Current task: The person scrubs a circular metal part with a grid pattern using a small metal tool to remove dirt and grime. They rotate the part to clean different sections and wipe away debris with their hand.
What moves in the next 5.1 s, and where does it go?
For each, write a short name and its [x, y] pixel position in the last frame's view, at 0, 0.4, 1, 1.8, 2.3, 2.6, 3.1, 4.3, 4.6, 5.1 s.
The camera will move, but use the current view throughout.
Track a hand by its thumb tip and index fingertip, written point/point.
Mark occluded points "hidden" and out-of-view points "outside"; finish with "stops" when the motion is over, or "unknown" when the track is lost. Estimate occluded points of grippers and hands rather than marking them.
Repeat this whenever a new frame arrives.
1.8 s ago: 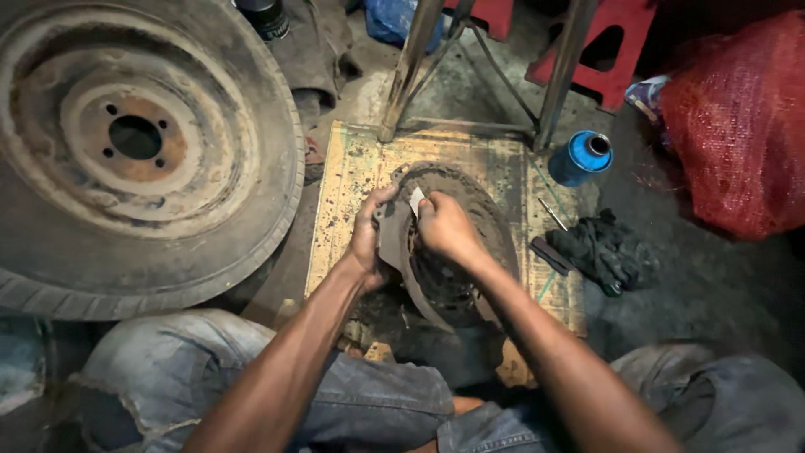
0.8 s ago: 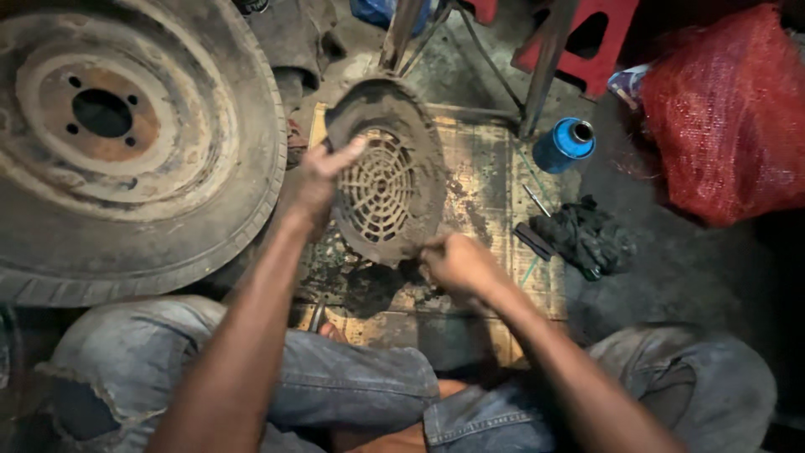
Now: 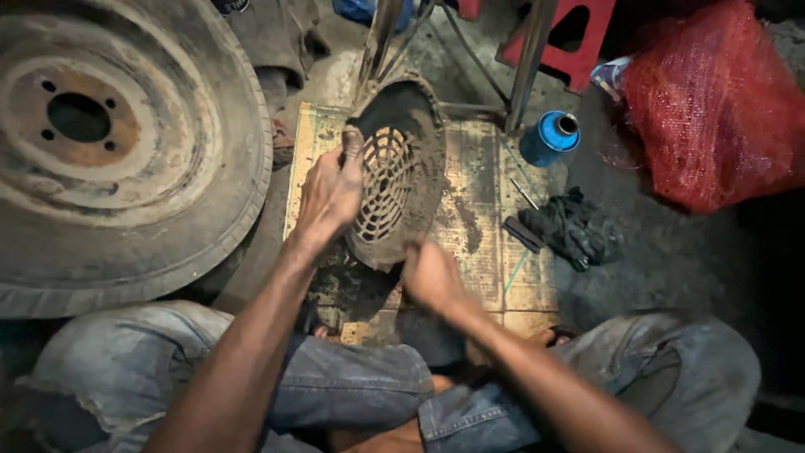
small flat metal scraper: [413, 243] [404, 254] [412, 250] [429, 231] [401, 256] [409, 256] [401, 256] [414, 236] [391, 248] [422, 228]
left hand: [350, 132]/[360, 178] [354, 132]/[364, 172] [359, 131]/[359, 181] [374, 143]/[367, 185] [359, 135]/[365, 183] [359, 138]/[359, 185] [360, 138]/[361, 186] [326, 130]/[355, 159] [334, 125]/[344, 179] [339, 126]/[342, 177]
right hand: [413, 249]/[408, 237] [409, 258]/[410, 250] [422, 254]/[422, 254] [445, 247]/[436, 236] [418, 267]/[407, 253] [410, 270]/[402, 268] [393, 256]/[397, 258] [426, 245]/[427, 235] [401, 260]/[407, 267] [441, 242]/[445, 251]

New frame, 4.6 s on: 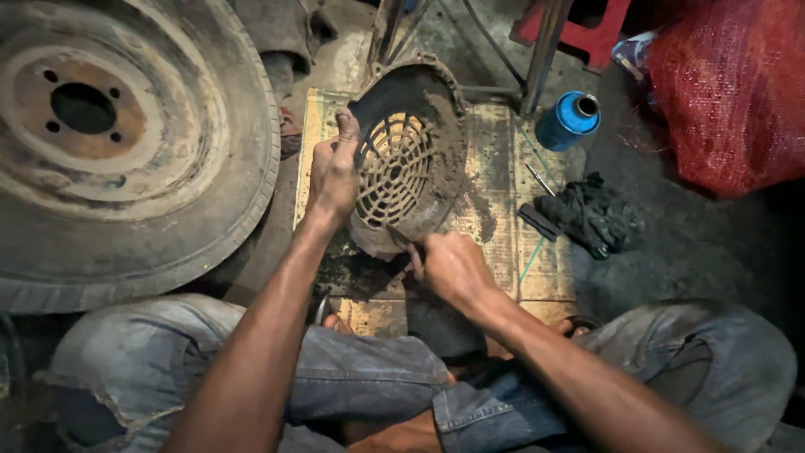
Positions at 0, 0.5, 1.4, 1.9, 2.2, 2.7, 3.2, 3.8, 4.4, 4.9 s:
round metal cover with grille: [402, 161] [405, 161] [409, 155] [409, 161] [414, 157] [407, 189] [405, 182] [415, 195] [412, 184] [412, 187]
small flat metal scraper: [402, 238] [434, 218] [385, 164] [384, 229] [383, 183] [435, 147] [396, 180] [454, 174] [447, 202] [443, 203]
left hand: [343, 112]/[355, 168] [349, 112]/[353, 165] [341, 122]/[365, 164] [345, 127]/[356, 162] [347, 132]/[380, 149] [342, 123]/[366, 129] [341, 133]/[353, 147] [364, 130]/[385, 176] [370, 123]/[370, 178] [379, 128]/[373, 180]
right hand: [413, 251]/[420, 257] [454, 232]/[458, 241] [401, 180]/[396, 200] [394, 233]/[401, 243] [403, 181]/[403, 198] [438, 160]/[433, 173] [399, 184]/[398, 170] [460, 175]/[466, 177] [457, 214]/[455, 204] [455, 217]/[449, 201]

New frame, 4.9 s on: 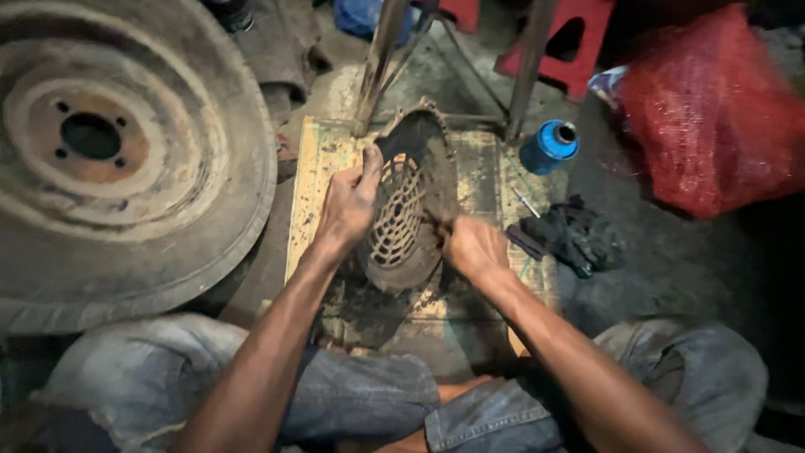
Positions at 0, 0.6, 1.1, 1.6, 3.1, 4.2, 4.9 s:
round metal cover with grille: [405, 204] [402, 203] [404, 204] [410, 200] [405, 202] [392, 184] [397, 187]
small flat metal scraper: [434, 219] [423, 248] [415, 262] [420, 259] [435, 206] [428, 232] [414, 237]
left hand: [374, 149]/[367, 197] [356, 146]/[364, 199] [359, 144]/[368, 190] [366, 149]/[371, 205] [351, 145]/[365, 196] [355, 129]/[352, 186] [370, 135]/[359, 187]
right hand: [446, 233]/[440, 217] [430, 251]/[433, 252] [418, 264]/[421, 266] [426, 264]/[428, 269] [443, 213]/[446, 209] [433, 243]/[439, 239] [417, 241]/[413, 237]

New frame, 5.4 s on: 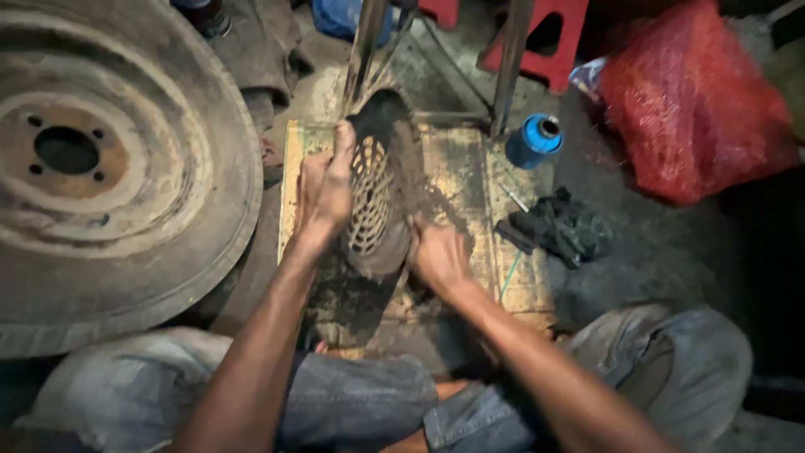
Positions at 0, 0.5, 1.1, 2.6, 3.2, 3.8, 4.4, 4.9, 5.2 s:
round metal cover with grille: [381, 186] [379, 187] [372, 190] [385, 187] [387, 185] [383, 188] [378, 190] [370, 208] [365, 211]
small flat metal scraper: [413, 223] [406, 238] [413, 203] [421, 232] [416, 230] [418, 218] [407, 220] [409, 232] [406, 233]
left hand: [343, 126]/[334, 185] [340, 129]/[339, 190] [325, 127]/[328, 187] [354, 130]/[349, 187] [363, 127]/[359, 186] [357, 127]/[355, 182] [343, 121]/[339, 181] [324, 122]/[315, 145] [316, 126]/[299, 132]
right hand: [416, 236]/[409, 225] [408, 241]/[404, 235] [421, 221]/[424, 219] [435, 240]/[420, 224] [435, 232]/[426, 225] [438, 218]/[429, 209] [416, 230]/[411, 223] [415, 252]/[407, 245] [416, 260]/[413, 252]

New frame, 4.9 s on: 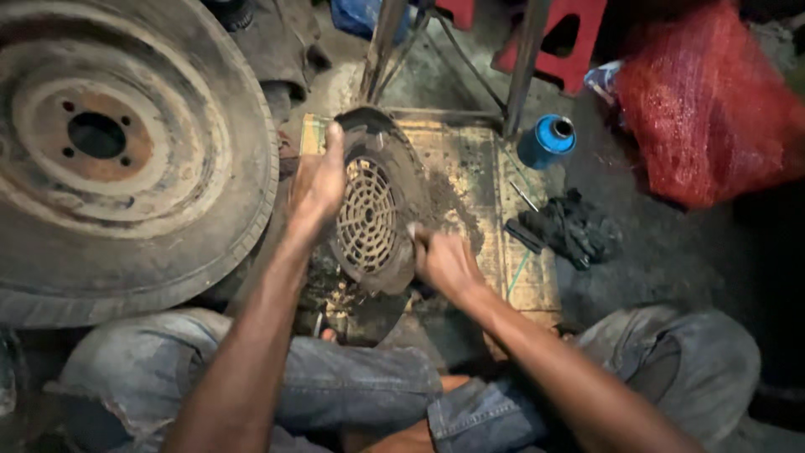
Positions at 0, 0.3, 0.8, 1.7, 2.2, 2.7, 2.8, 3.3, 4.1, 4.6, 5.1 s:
round metal cover with grille: [375, 206] [370, 209] [368, 209] [378, 212] [369, 210] [377, 187] stops
small flat metal scraper: [413, 232] [409, 233] [405, 273] [392, 283] [411, 255] [417, 236] [416, 243] [406, 264] [407, 235] [407, 215] [407, 202]
left hand: [332, 121]/[322, 144] [325, 125]/[307, 131] [323, 119]/[304, 125] [341, 133]/[348, 193] [320, 141]/[309, 188] [338, 159]/[350, 147] [334, 157]/[342, 145] [319, 140]/[341, 137] [318, 137]/[328, 136] [330, 138]/[338, 132] [338, 128]/[348, 127]
right hand: [417, 251]/[410, 244] [419, 259]/[416, 251] [416, 274]/[415, 265] [406, 287]/[401, 274] [422, 269]/[419, 247] [426, 251]/[427, 233] [426, 253]/[423, 237] [419, 271]/[417, 258] [417, 247]/[405, 232] [411, 226]/[398, 208] [419, 220]/[410, 191]

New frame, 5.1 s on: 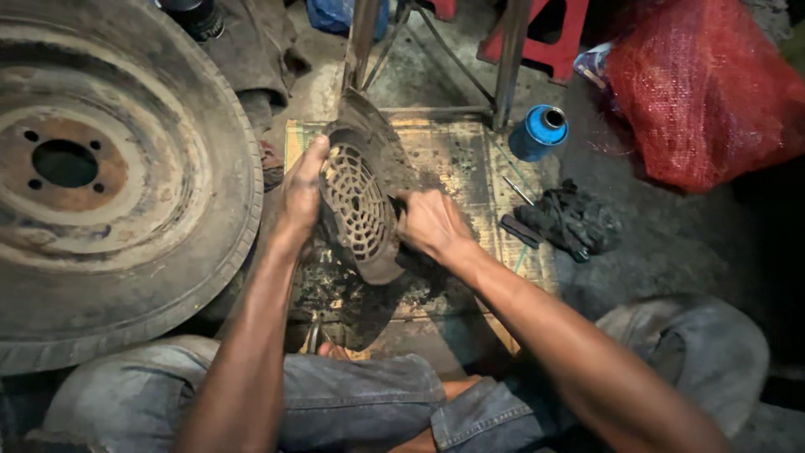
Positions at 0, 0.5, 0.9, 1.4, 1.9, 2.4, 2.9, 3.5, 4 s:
small flat metal scraper: [398, 204] [398, 212] [395, 195] [388, 189] [387, 176] [400, 215] [395, 192] [411, 228] [410, 259]
left hand: [319, 135]/[331, 132] [309, 135]/[322, 129] [315, 138]/[314, 135] [313, 141]/[324, 137] [309, 142]/[309, 143] [302, 141]/[327, 145] [318, 143]/[316, 141] [299, 143]/[321, 143] [331, 150]/[349, 169]
right hand: [410, 221]/[399, 192] [405, 225]/[394, 205] [406, 222]/[394, 197] [402, 215]/[389, 187] [401, 210]/[388, 177] [414, 236]/[401, 215] [405, 222]/[407, 209] [418, 241]/[424, 234] [420, 262]/[422, 258]

